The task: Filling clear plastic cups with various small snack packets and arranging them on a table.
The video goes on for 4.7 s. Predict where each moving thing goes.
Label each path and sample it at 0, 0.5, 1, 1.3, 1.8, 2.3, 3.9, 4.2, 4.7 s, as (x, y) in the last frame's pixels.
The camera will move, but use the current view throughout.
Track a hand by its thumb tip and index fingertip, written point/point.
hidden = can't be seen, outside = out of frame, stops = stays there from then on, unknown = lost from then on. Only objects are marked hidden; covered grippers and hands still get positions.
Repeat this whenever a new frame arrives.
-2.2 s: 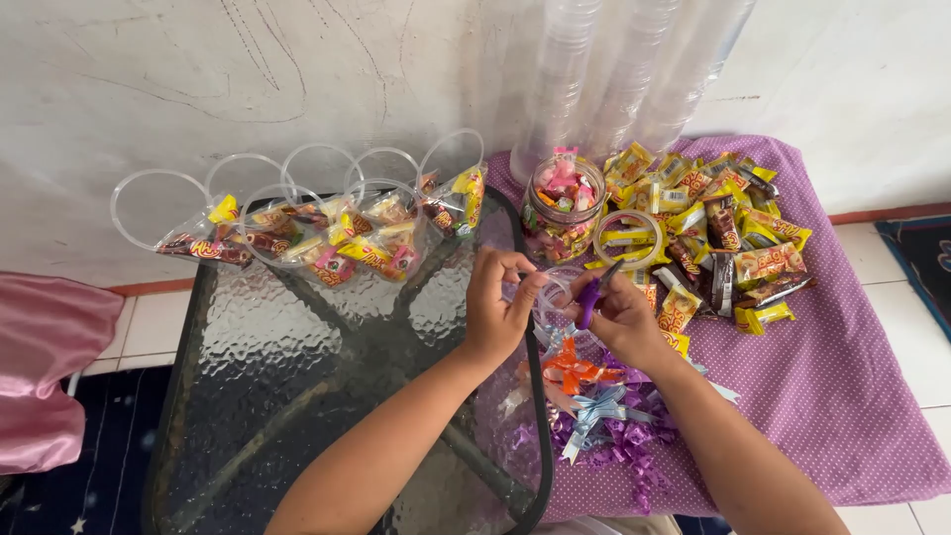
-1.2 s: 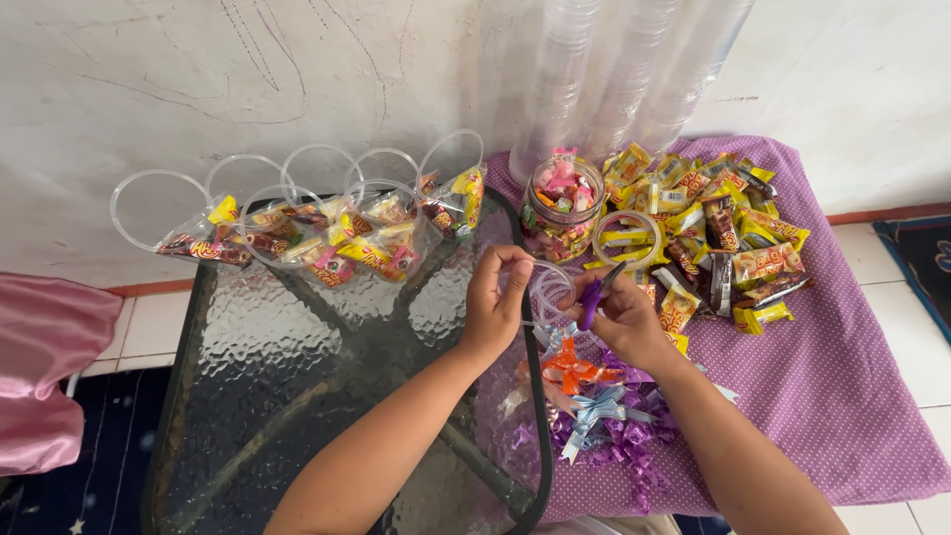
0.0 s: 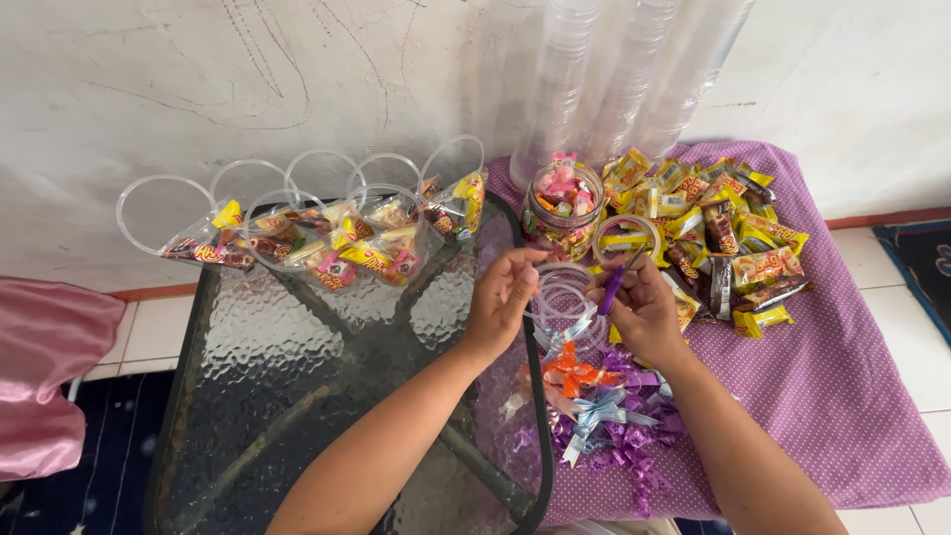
purple-handled scissors: (618, 278) (598, 291) (586, 273) stops
clear plastic cup-rim ring: (550, 290) (544, 299) (522, 279) (521, 282) stops
left hand: (529, 273)/(541, 259) (524, 265)/(549, 257) (487, 253)/(506, 245) (482, 250)/(504, 246) (485, 252)/(520, 240) (485, 252)/(523, 238) (492, 254)/(523, 247) stops
right hand: (589, 296)/(603, 265) (598, 298)/(604, 273) (599, 293)/(595, 263) (599, 290)/(596, 263) (603, 287)/(594, 261) stops

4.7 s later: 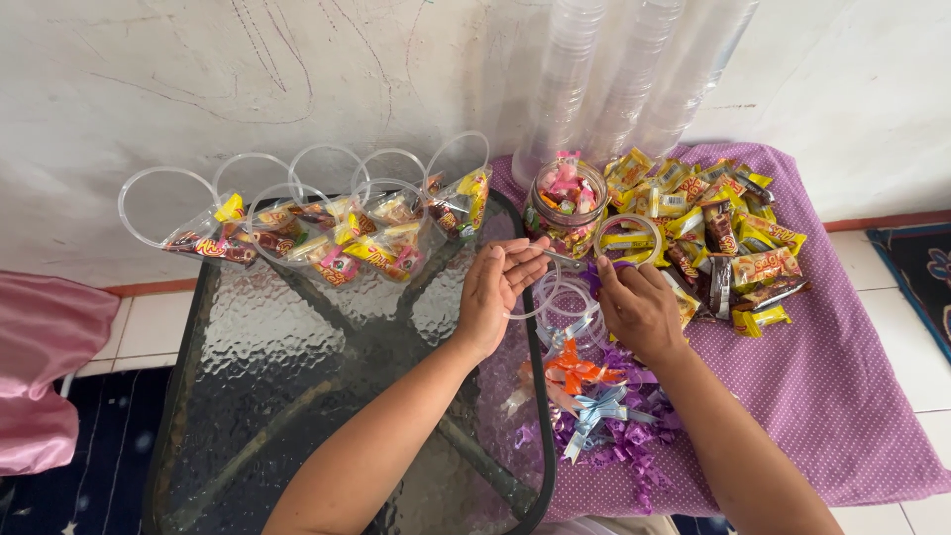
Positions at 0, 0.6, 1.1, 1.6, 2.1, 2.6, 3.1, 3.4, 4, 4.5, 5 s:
clear plastic cup-rim ring: (525, 284) (525, 286) (526, 288) (528, 291) (527, 293) (530, 297) (529, 300) (529, 301) (528, 305) (529, 295) (530, 298)
left hand: (496, 250)/(527, 244) (499, 251)/(530, 246) (502, 251)/(532, 248) (506, 254)/(536, 251) (509, 255)/(539, 254) (513, 256)/(541, 258) (516, 259)/(546, 260) (518, 260)/(548, 262) (521, 263)/(548, 266) (513, 252)/(557, 251) (517, 257)/(557, 258)

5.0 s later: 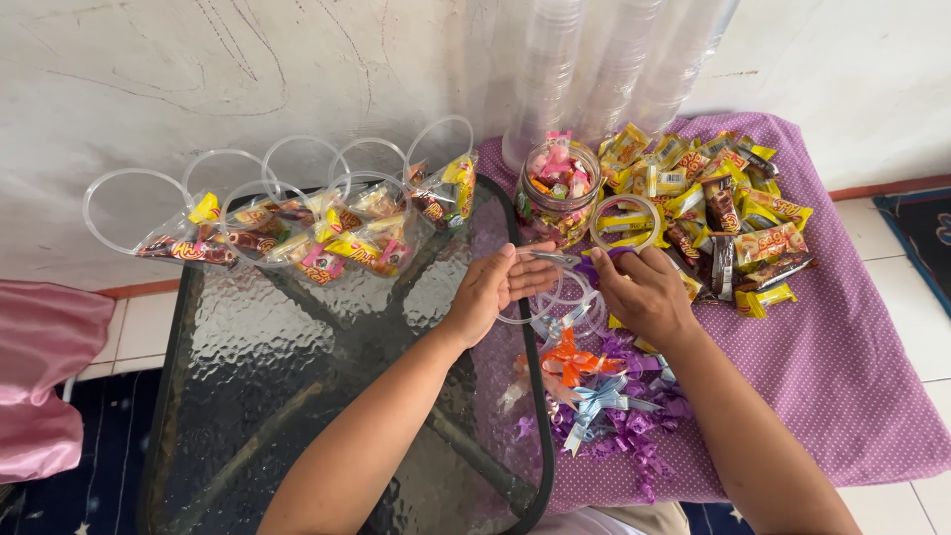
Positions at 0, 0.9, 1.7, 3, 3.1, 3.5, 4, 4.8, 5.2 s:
purple-handled scissors: (582, 263) (581, 266) (586, 260) (623, 263) (619, 264) (600, 266) (584, 262) stops
clear plastic cup-rim ring: (523, 288) (522, 294) (526, 280) (546, 282) (546, 282) (519, 277) (519, 281) (517, 284) (515, 289)
left hand: (507, 246)/(550, 245) (511, 249)/(552, 252) (505, 245)/(547, 242) (534, 267)/(560, 251) (537, 270)/(562, 257) (507, 250)/(501, 269) (510, 248)/(506, 266) stops
right hand: (610, 272)/(595, 256) (606, 275)/(591, 260) (610, 274)/(598, 251) (635, 262)/(637, 241) (631, 263)/(631, 243) (615, 272)/(612, 248) (604, 271)/(596, 252) (606, 272)/(593, 254) (600, 277)/(589, 255)

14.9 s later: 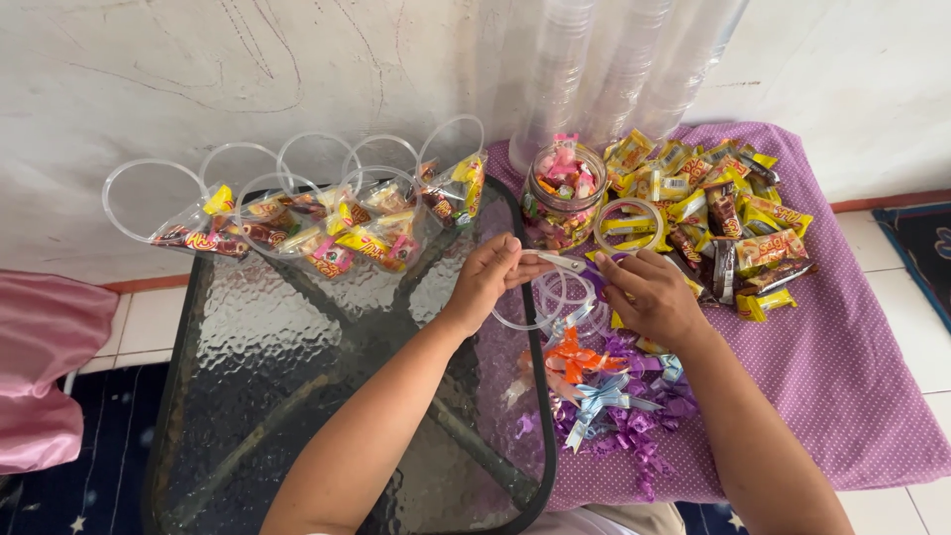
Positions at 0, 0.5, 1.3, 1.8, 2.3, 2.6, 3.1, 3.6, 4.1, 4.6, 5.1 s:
purple-handled scissors: (587, 267) (584, 275) (584, 276) (585, 270) (583, 274) (583, 272) (581, 276) (612, 240) (640, 231) (655, 223) (642, 237)
clear plastic cup-rim ring: (528, 293) (527, 300) (526, 303) (525, 295) (524, 300) (524, 300) (524, 304) (536, 269) (532, 238) (543, 231) (554, 237)
left hand: (515, 237)/(520, 262) (528, 252)/(529, 276) (531, 254)/(530, 280) (520, 241)/(516, 271) (524, 245)/(525, 269) (523, 245)/(538, 259) (528, 251)/(542, 261) (501, 232)/(511, 257) (491, 233)/(501, 244) (537, 262)/(534, 267) (559, 282)/(554, 281)
right hand: (607, 285)/(592, 266) (599, 293)/(588, 271) (597, 293)/(584, 274) (604, 288)/(590, 270) (599, 290)/(586, 271) (601, 289)/(586, 270) (597, 291)/(582, 274) (626, 260)/(621, 236) (644, 248)/(652, 227) (663, 250)/(677, 230) (630, 247)/(637, 238)

